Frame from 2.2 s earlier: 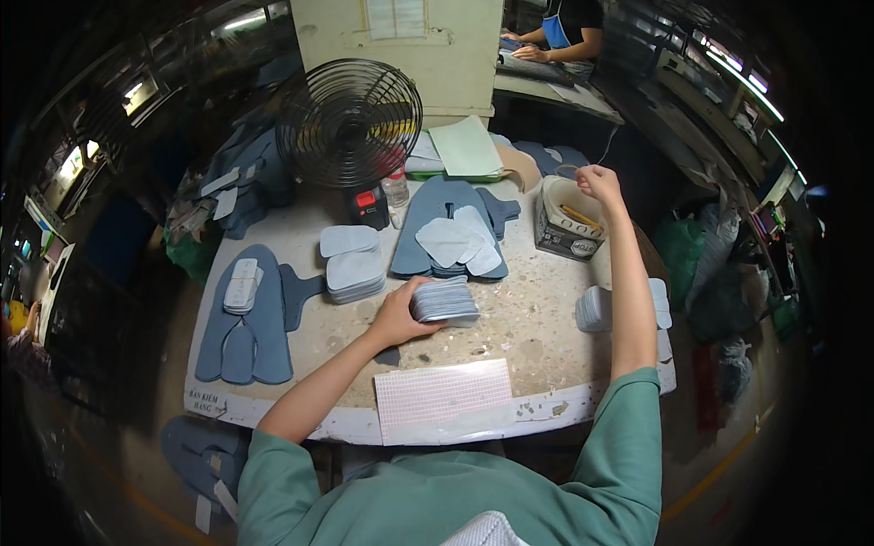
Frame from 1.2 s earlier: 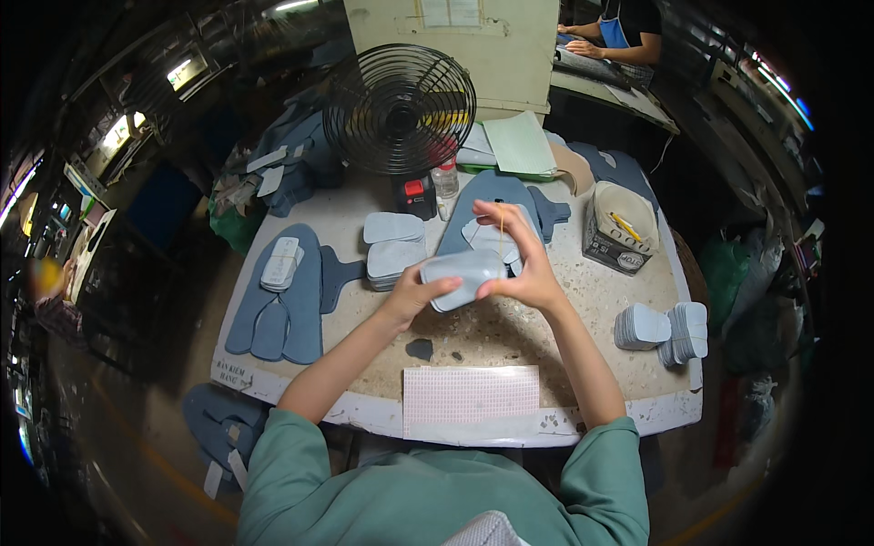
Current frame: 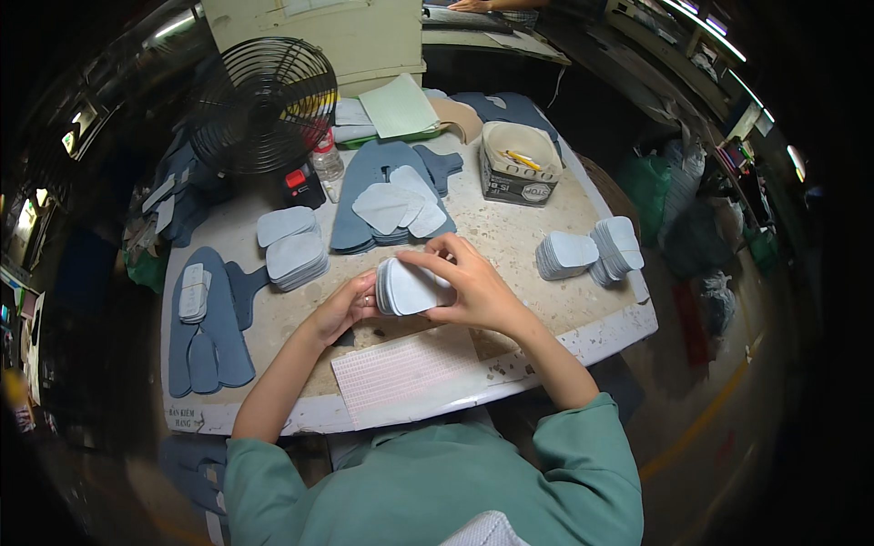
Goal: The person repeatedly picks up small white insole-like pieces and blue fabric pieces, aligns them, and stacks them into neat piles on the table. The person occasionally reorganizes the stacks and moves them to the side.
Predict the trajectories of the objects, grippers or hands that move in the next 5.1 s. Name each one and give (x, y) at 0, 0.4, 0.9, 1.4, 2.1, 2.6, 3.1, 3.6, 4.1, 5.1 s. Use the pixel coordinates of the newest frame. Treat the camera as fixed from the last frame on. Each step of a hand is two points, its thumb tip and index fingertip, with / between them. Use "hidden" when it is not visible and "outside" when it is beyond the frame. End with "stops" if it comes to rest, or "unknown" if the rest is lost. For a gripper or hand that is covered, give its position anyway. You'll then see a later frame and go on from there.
stack of pale blue fabric pieces: (411, 287) (579, 226) (593, 233) (573, 231) (564, 231) (579, 230) stops
stack of pale blue fabric pieces: (296, 259) (296, 259) (296, 259) (296, 259) (309, 261) (351, 285) (389, 264) stops
pink sticker sheet: (407, 371) (407, 371) (407, 371) (407, 371) (407, 371) (407, 371) (407, 371) (370, 355) stops
left hand: (371, 272)/(393, 268) (352, 253)/(363, 250) (347, 250)/(356, 248) (266, 229)/(266, 232) (311, 257)/(282, 265) (356, 283)/(340, 267) (360, 273)/(359, 268) (408, 321)/(400, 299) (398, 323)/(393, 309) (387, 308)/(387, 313)
right hand: (430, 312)/(403, 253) (573, 241)/(587, 212) (592, 253)/(599, 197) (585, 251)/(565, 204) (536, 241)/(524, 196) (378, 272)/(375, 248) (418, 285)/(425, 262) (414, 306)/(413, 297) (425, 256)/(436, 254) (414, 292)/(414, 282)

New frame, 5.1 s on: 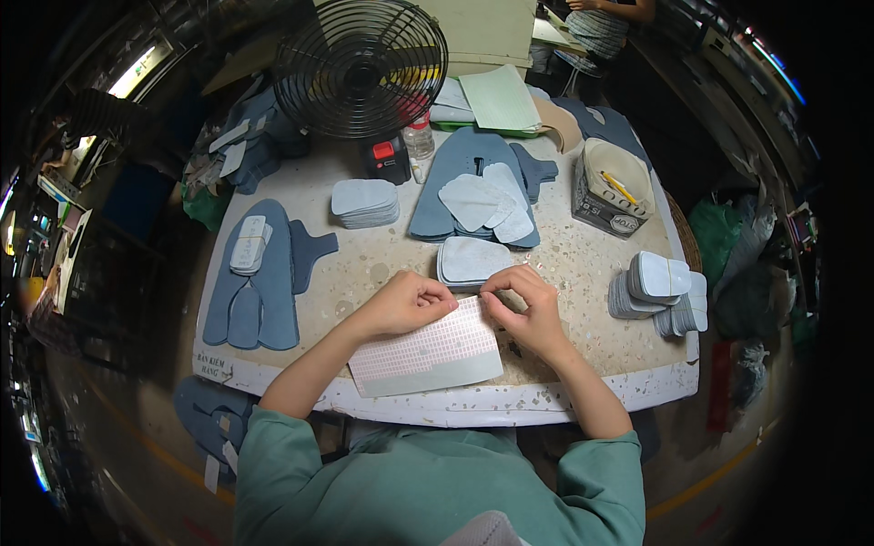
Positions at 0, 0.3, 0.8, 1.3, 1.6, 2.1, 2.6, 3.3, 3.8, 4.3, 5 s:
left hand: (453, 307)/(451, 312) (455, 311)/(453, 315) (457, 318)/(460, 316) (456, 331)/(465, 324) (474, 281)/(477, 261) (474, 261)/(484, 240) (475, 273)/(485, 241) (478, 272)/(490, 247) (476, 271)/(488, 253) stops
right hand: (486, 299)/(489, 290) (481, 306)/(474, 285) (477, 316)/(464, 281) (481, 303)/(478, 259) (513, 263)/(515, 258) (516, 238)/(520, 235) (514, 252)/(512, 227) (500, 264)/(496, 223) (502, 260)/(498, 206) (505, 258)/(503, 208) (514, 254)/(512, 197)

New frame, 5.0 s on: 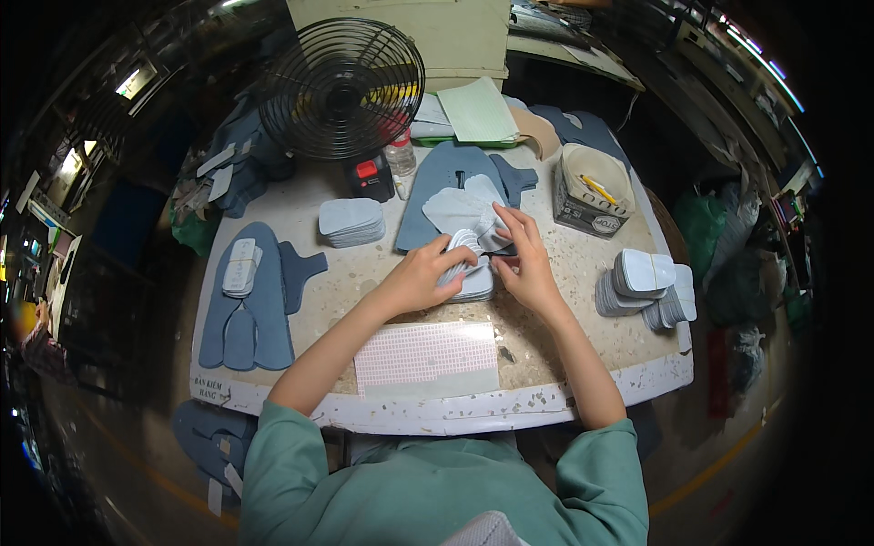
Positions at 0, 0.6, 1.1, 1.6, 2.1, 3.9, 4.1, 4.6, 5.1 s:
pink sticker sheet: (426, 358) (426, 358) (426, 358) (433, 352) (448, 314) (440, 334) (440, 335) (456, 355) (456, 355)
small stack of pale blue fabric pieces: hidden hidden (496, 256) (540, 272) (554, 264) stops
left hand: (462, 286)/(470, 264) (461, 285)/(469, 260) (462, 282)/(461, 267) (447, 332)/(448, 314) (454, 285)/(445, 277) (450, 293)/(451, 290) (451, 294)/(453, 290) (468, 288)/(471, 265) (466, 284)/(472, 256)
right hand: (499, 263)/(494, 207) (497, 248)/(489, 231) (512, 246)/(498, 236) (534, 248)/(533, 232) (493, 267)/(491, 264) (470, 292)/(452, 259) (469, 293)/(460, 249) (489, 278)/(492, 273) (491, 275)/(492, 271)

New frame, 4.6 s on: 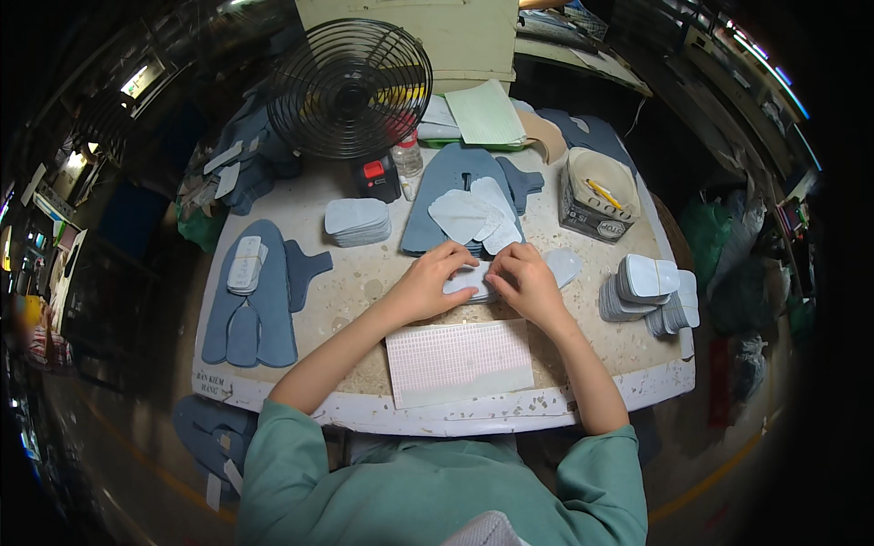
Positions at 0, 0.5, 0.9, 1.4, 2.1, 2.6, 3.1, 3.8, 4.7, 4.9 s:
pink sticker sheet: (459, 362) (459, 362) (459, 362) (459, 362) (459, 362) (459, 362) (459, 362) (459, 362) (459, 357) (467, 333)
left hand: (472, 290)/(475, 267) (470, 286)/(477, 258) (467, 290)/(472, 264) (470, 295)/(473, 264) (466, 290)/(476, 268) (468, 295)/(473, 269) (468, 296)/(474, 272) (460, 292)/(471, 266) (452, 332)/(449, 318) (459, 309)/(457, 298)
right hand: (493, 280)/(496, 276) (495, 277)/(496, 274) (496, 276)/(491, 246) (495, 278)/(490, 238) (501, 275)/(490, 227) (503, 274)/(494, 229) (501, 274)/(482, 225) (500, 256)/(495, 234) (572, 239)/(574, 222) (519, 271)/(515, 252)

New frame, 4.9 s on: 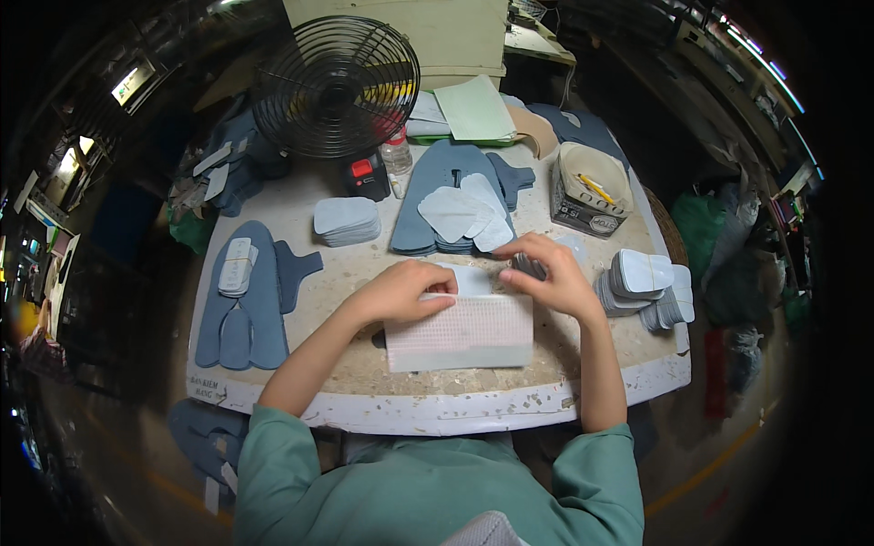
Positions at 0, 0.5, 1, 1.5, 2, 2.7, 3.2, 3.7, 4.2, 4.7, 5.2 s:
pink sticker sheet: (459, 332) (459, 322) (458, 324) (458, 345) (462, 363) stops
small stack of pale blue fabric pieces: (557, 255) (557, 255) (557, 255) (557, 255) (557, 255) (557, 255) (557, 255) (543, 269) (546, 267) hidden hidden
left hand: (450, 308)/(448, 296) (446, 285)/(440, 283) (449, 289)/(445, 285) (446, 304)/(440, 301) (461, 300)/(468, 276) (458, 295)/(469, 276) (455, 298)/(469, 276) (451, 274)/(452, 256) (439, 247)/(449, 249) (469, 295)/(460, 252) (469, 310)/(454, 237)
right hand: (511, 268)/(506, 249) (489, 275)/(490, 265) (480, 283)/(480, 275) (478, 284)/(474, 266) (485, 275)/(486, 272) (487, 279)/(482, 260) (483, 273)/(479, 248) (547, 242)/(560, 231) (538, 243)/(546, 213) (497, 239)/(501, 219) (472, 266)/(468, 232)

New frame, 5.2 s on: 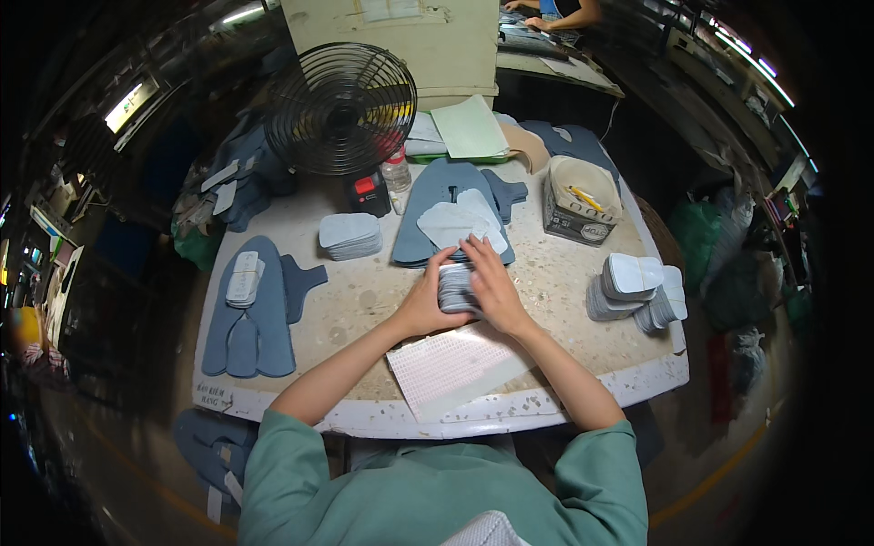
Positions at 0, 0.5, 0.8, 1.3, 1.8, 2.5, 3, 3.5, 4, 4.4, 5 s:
stack of pale blue fabric pieces: (459, 288) (470, 290) (470, 290) (457, 271) (445, 265) (459, 289) (458, 271) (469, 299) (440, 253) (455, 288) (689, 272)
yellow rubber band: hidden hidden hidden (555, 162) (475, 237) (501, 241) (517, 244) (479, 299) (437, 272) (458, 281) (695, 271)
left hand: (467, 319)/(452, 250) (471, 316)/(460, 264) (472, 314)/(460, 264) (450, 262)/(450, 257) (434, 250)/(438, 249) (466, 318)/(453, 259) (452, 288)/(450, 256) (467, 297)/(463, 278) (401, 248)/(440, 239) (451, 300)/(445, 268) (335, 218)/(318, 204)
right hand: (470, 276)/(465, 244) (547, 160)/(557, 160) (565, 170)/(576, 179) (550, 163)/(547, 159) (464, 244)/(478, 244) (488, 265)/(466, 235) (516, 235)/(515, 234) (462, 344)/(466, 265) (536, 263)/(488, 224) (466, 304)/(470, 256) (708, 276)/(699, 281)

